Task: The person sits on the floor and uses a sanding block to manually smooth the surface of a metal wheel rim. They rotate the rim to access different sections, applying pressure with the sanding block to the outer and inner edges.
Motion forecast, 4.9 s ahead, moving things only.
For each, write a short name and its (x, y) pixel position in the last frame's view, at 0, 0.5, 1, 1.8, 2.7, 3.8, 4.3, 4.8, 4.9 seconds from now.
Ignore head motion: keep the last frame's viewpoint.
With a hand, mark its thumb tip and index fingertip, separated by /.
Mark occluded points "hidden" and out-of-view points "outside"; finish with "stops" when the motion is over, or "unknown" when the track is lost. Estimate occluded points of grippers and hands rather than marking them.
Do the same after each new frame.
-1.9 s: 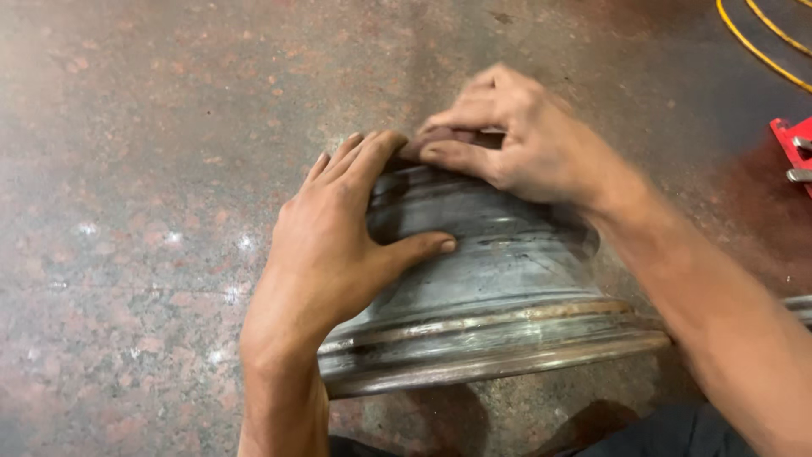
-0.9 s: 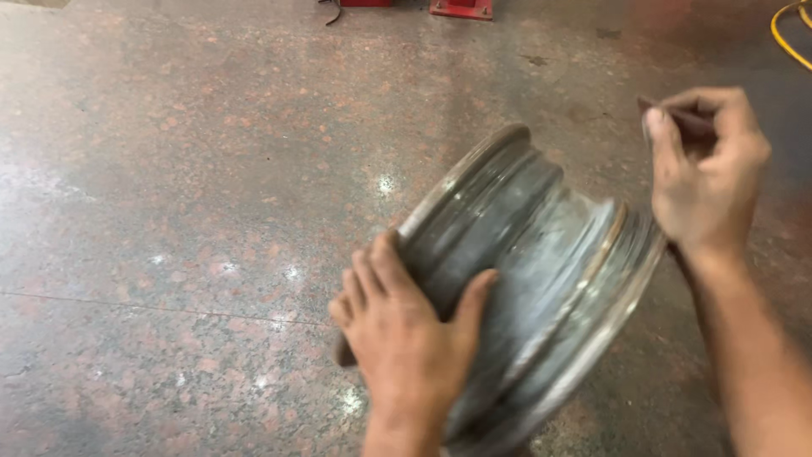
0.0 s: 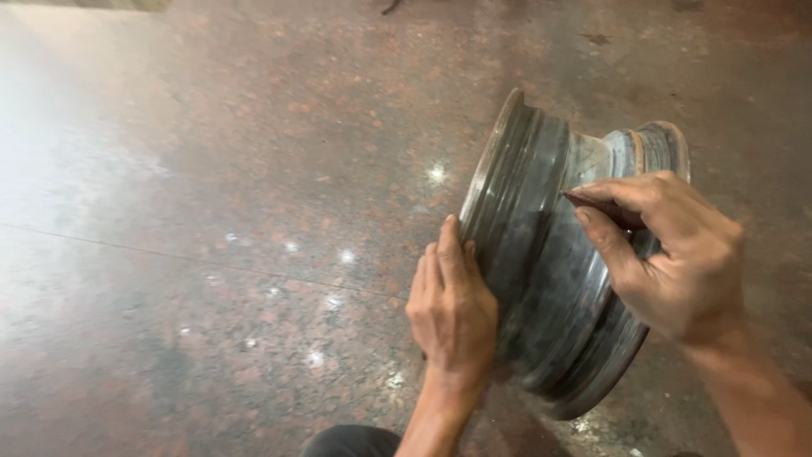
metal wheel rim: (571, 254) (546, 232) (592, 214) (558, 214) (552, 225) (530, 221) (531, 224) (531, 221) (535, 227)
folded maroon sandpaper: (599, 208) (564, 207) (508, 242) (489, 236) (477, 190) (472, 238) (468, 173) (473, 240) (467, 188)
left hand: (468, 244)/(448, 218) (535, 300)/(510, 274) (518, 301)/(503, 277) (509, 307)/(502, 282) (516, 310)/(498, 291) (502, 312)/(492, 294) (503, 310)/(491, 304) (505, 314)/(493, 306) (503, 317)/(491, 308)
right hand: (581, 213)/(589, 202) (552, 211)/(564, 195) (514, 265)/(515, 242) (493, 241)/(490, 222) (490, 222)/(486, 203) (480, 239)/(476, 225) (487, 205)/(482, 195) (484, 238)/(477, 227) (488, 215)/(481, 206)

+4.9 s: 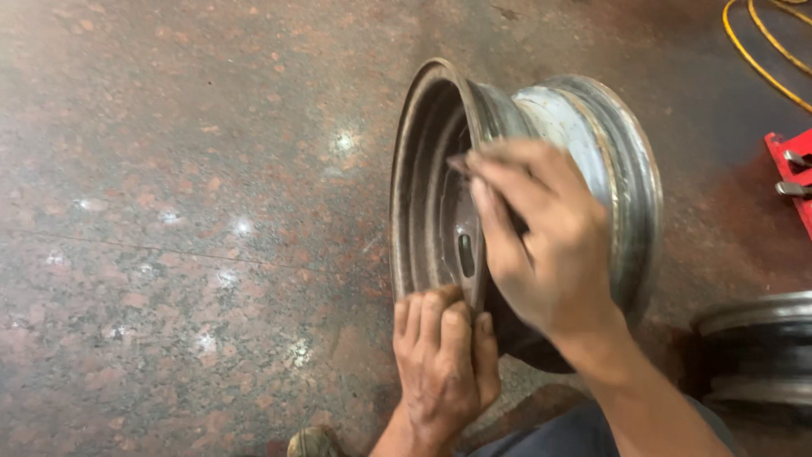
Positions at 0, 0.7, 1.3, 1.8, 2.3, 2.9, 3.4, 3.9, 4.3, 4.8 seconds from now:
metal wheel rim: (525, 216) (519, 222) (519, 222) (509, 220) (525, 229) (525, 222) (524, 224) (521, 226) (531, 227) (533, 230)
folded maroon sandpaper: (463, 164) (459, 159) (458, 198) (448, 204) (465, 147) (484, 188) (469, 172) (472, 244) (466, 197) (460, 135)
left hand: (483, 315)/(471, 305) (485, 324)/(472, 315) (484, 327)/(471, 311) (489, 333)/(473, 319) (500, 341)/(483, 329) (496, 346)/(478, 336) (485, 321)/(470, 312) (480, 309)/(468, 294) (482, 313)/(469, 299) (480, 341)/(465, 330)
right hand: (487, 199)/(476, 188) (483, 184)/(471, 172) (473, 221)/(465, 206) (468, 211)/(460, 194) (485, 173)/(476, 163) (494, 185)/(484, 176) (490, 208)/(480, 193) (483, 243)/(479, 220) (482, 215)/(478, 201) (477, 186)/(470, 172)

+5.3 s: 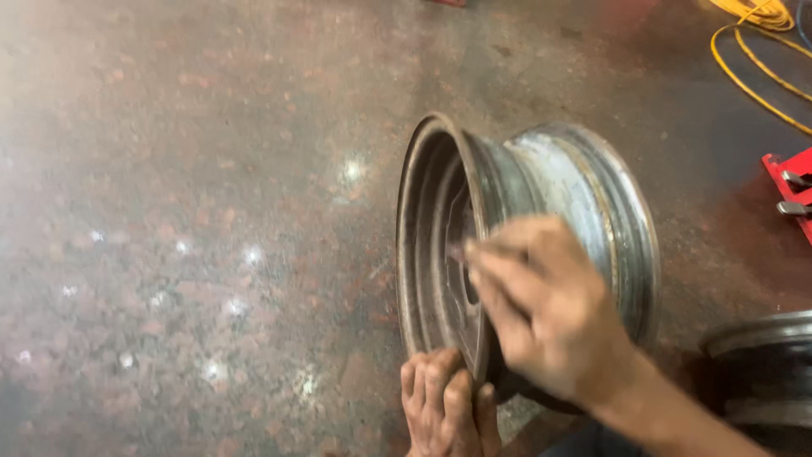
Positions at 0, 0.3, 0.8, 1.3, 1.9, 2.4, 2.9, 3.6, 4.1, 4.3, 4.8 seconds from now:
metal wheel rim: (527, 264) (527, 269) (537, 264) (519, 276) (529, 272) (519, 273) (539, 284) (551, 288) (543, 290) (540, 286) (534, 285)
folded maroon sandpaper: (462, 254) (471, 245) (464, 162) (459, 251) (460, 160) (460, 195) (500, 283) (481, 274) (466, 201) (476, 276) (459, 183)
left hand: (488, 378)/(470, 365) (492, 390)/(471, 379) (496, 403)/(480, 391) (496, 398)/(478, 385) (504, 407)/(481, 403) (496, 373)/(482, 367) (491, 364)/(485, 349) (494, 379)/(487, 377) (489, 381)/(487, 380) (498, 383)/(495, 378) (502, 392)/(489, 389)
right hand: (467, 242)/(465, 233) (475, 238)/(468, 221) (484, 197)/(480, 190) (467, 244)/(463, 235) (486, 176)/(476, 169) (487, 238)/(481, 217) (498, 280)/(496, 257) (492, 268)/(483, 253) (482, 242)/(475, 227) (481, 271)/(474, 258) (476, 216)/(472, 206)

